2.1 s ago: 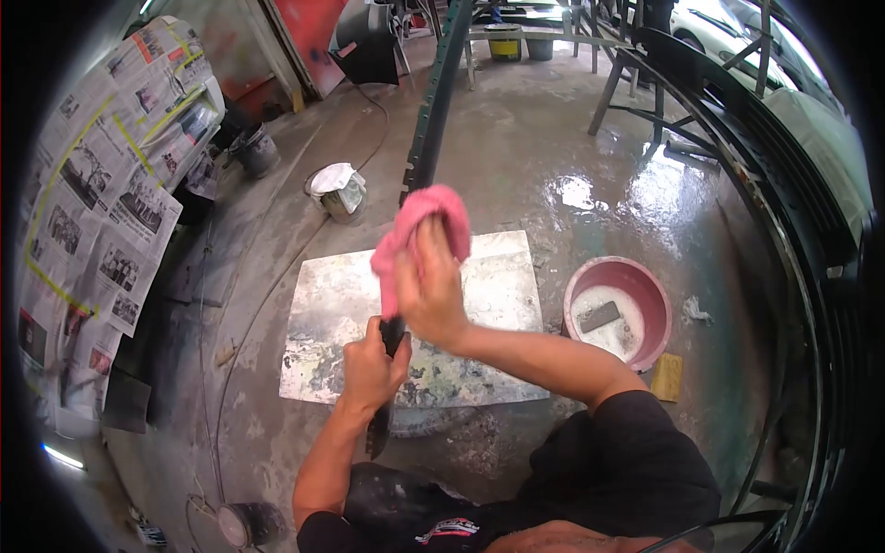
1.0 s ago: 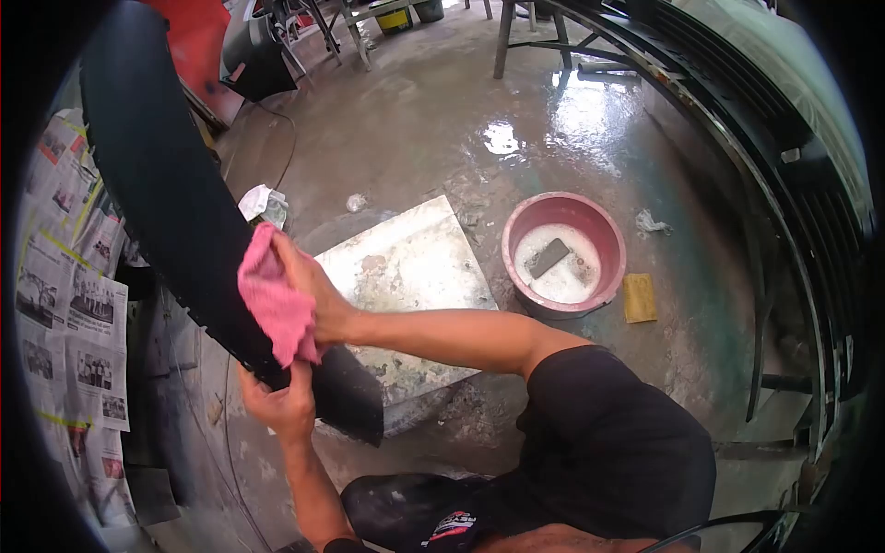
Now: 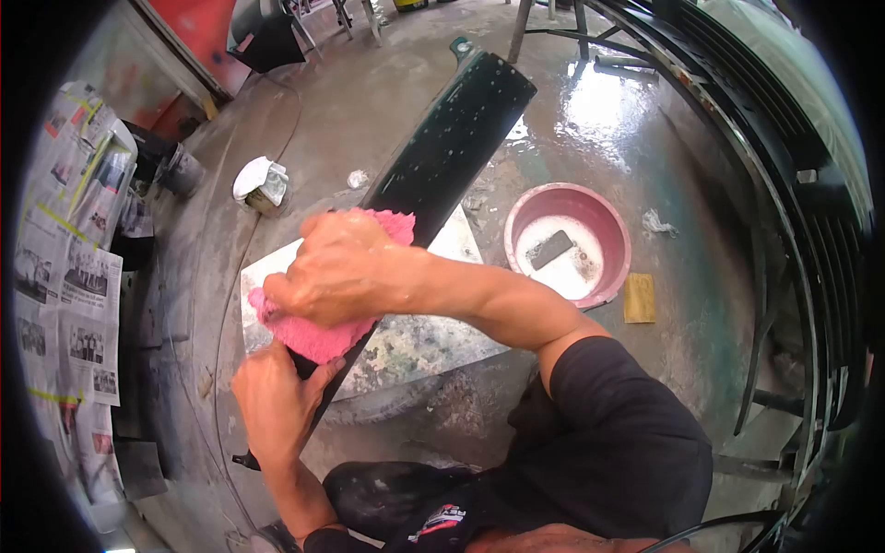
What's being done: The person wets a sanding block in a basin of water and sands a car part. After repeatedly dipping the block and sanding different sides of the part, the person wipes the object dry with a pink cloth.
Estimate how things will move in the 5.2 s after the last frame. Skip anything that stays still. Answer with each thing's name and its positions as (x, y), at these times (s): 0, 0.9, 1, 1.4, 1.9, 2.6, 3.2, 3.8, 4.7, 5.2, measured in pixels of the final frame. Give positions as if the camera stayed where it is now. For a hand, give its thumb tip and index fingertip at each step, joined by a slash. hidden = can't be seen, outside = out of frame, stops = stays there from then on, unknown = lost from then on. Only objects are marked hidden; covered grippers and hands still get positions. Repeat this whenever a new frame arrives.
long black car trim panel: (387, 221) (271, 203) (291, 181) (386, 228) (359, 238) (363, 252) (339, 280) (370, 272) (239, 289) (284, 292)
pink cloth: (329, 290) (321, 222) (321, 250) (478, 97) (540, 75) (451, 132) (361, 182) (438, 115) (300, 324) (286, 309)
left hand: (333, 354)/(282, 342) (235, 245)/(241, 276) (262, 250)/(260, 279) (365, 331)/(316, 347) (333, 318)/(295, 338) (328, 321)/(298, 344) (336, 314)/(309, 335) (348, 325)/(320, 344) (215, 318)/(252, 326) (253, 317)/(261, 299)
right hand: (303, 289)/(316, 277) (288, 259)/(290, 189) (289, 271)/(296, 206) (474, 50)/(496, 30) (528, 62)/(531, 51) (427, 70)/(436, 82) (322, 206)/(346, 145) (424, 60)/(451, 47) (297, 334)/(269, 295) (277, 222)/(294, 175)

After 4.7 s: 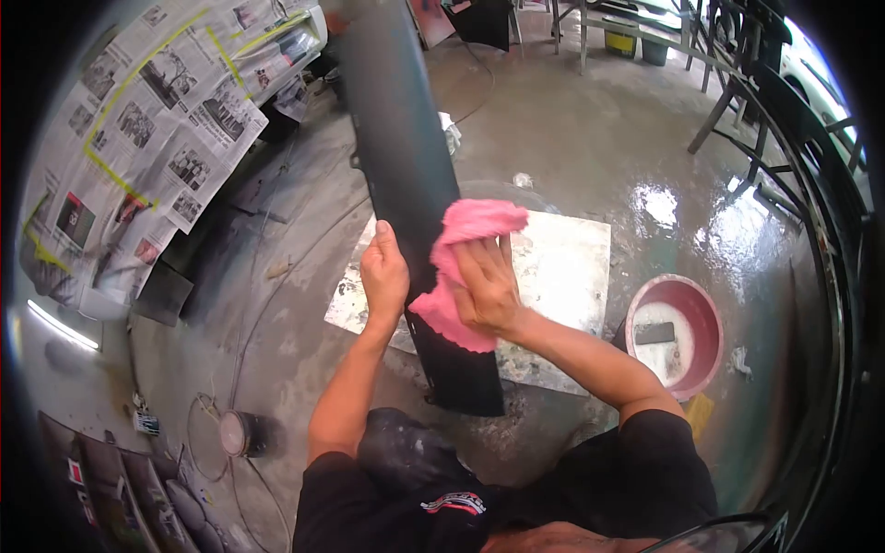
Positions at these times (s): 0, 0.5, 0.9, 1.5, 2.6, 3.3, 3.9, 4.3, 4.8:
long black car trim panel: (415, 207) (450, 235) (514, 211) (552, 133) (478, 145) (493, 169) (544, 246) (602, 191) (647, 173)
pink cloth: (463, 270) (442, 250) (485, 267) (469, 208) outside (390, 147) (536, 141) (583, 265) (546, 247)
left hand: (379, 217)/(404, 245) (409, 238)/(424, 228) (451, 255)/(456, 236) (475, 184)/(471, 172) outside (397, 91)/(388, 84) (539, 80)/(520, 67) (617, 281)/(605, 259) (588, 217)/(569, 241)
right hand: (451, 277)/(454, 229) (510, 177)/(528, 149) (537, 174)/(499, 185) (551, 185)/(530, 228) (506, 236)/(524, 174) (509, 251)/(516, 197) (537, 206)/(549, 138) (640, 145)/(642, 131) (680, 143)/(685, 131)

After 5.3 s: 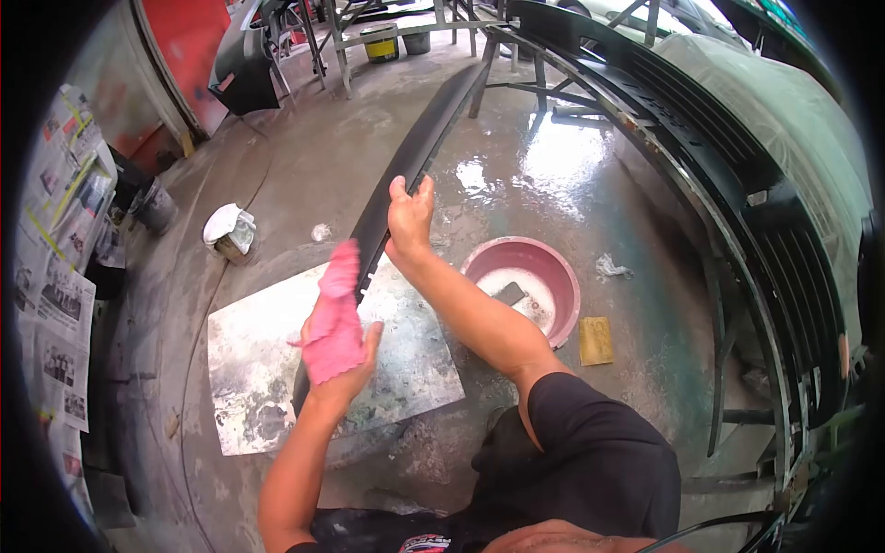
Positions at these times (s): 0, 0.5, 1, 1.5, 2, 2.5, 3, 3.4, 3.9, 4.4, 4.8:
long black car trim panel: (387, 207) (416, 198) (329, 210) (271, 184) (232, 300) (281, 293) (348, 160) (361, 157) (289, 208) (200, 317) (208, 344)
pink cloth: (333, 318) (284, 392) (323, 347) (228, 223) (150, 97) (229, 242) (338, 369) (309, 362) (274, 323) (244, 420) (150, 428)
left hand: (368, 311)/(345, 270) (267, 371)/(260, 365) (373, 366)/(339, 321) (290, 169)/(280, 154) (178, 22)/(162, 39) (270, 237)/(260, 174) (389, 382)/(370, 345) (337, 402)/(341, 381) (308, 321)/(309, 304) (189, 395)/(159, 344) (133, 381)/(112, 350)
right hand: (398, 171)/(406, 161) (493, 95)/(492, 78) (368, 146)/(346, 127) (324, 197)/(301, 164) (261, 285)/(237, 240) (265, 261)/(250, 216) (356, 147)/(355, 119) (373, 138)/(376, 107) (282, 224)/(276, 174) (252, 399)/(209, 348) (288, 426)/(217, 372)

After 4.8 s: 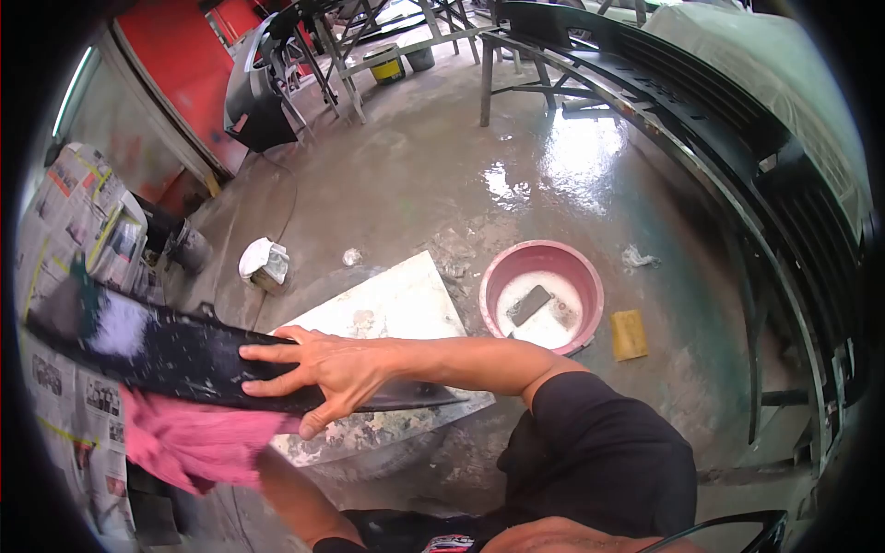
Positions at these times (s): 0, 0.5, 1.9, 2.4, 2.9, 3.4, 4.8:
long black car trim panel: (242, 366) (283, 428) (412, 251) (407, 373) (406, 369) (410, 400) (406, 372)
pink cloth: (194, 440) (144, 455) (394, 384) (207, 467) (240, 467) (339, 415) (354, 356)
left hand: (178, 401)/(158, 377) (132, 399)/(120, 382) (419, 393)/(424, 379) (197, 453)/(180, 442) (230, 455)/(212, 447) (346, 423)/(343, 407) outside
right hand: (315, 434)/(252, 390) (339, 466)/(274, 445) (425, 141)/(387, 154) (390, 293)/(372, 310) (398, 315)/(391, 325) (404, 348)/(413, 329) (362, 333)/(356, 320)

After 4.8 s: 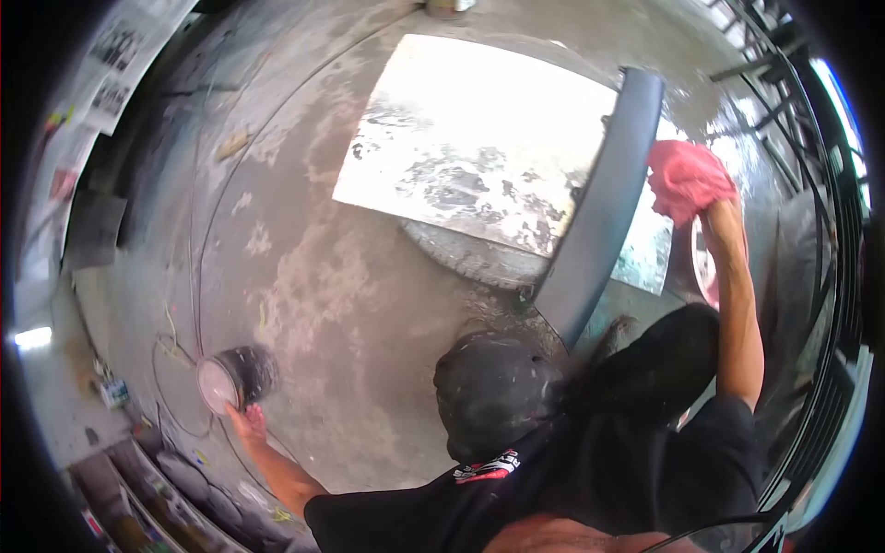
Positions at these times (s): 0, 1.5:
pink cloth: (689, 180) (752, 269)
small dark can with pinkish lid: (236, 377) (340, 391)
left hand: (223, 399)/(243, 399) (310, 421)/(334, 431)
right hand: (702, 170)/(691, 148) (549, 225)/(523, 191)

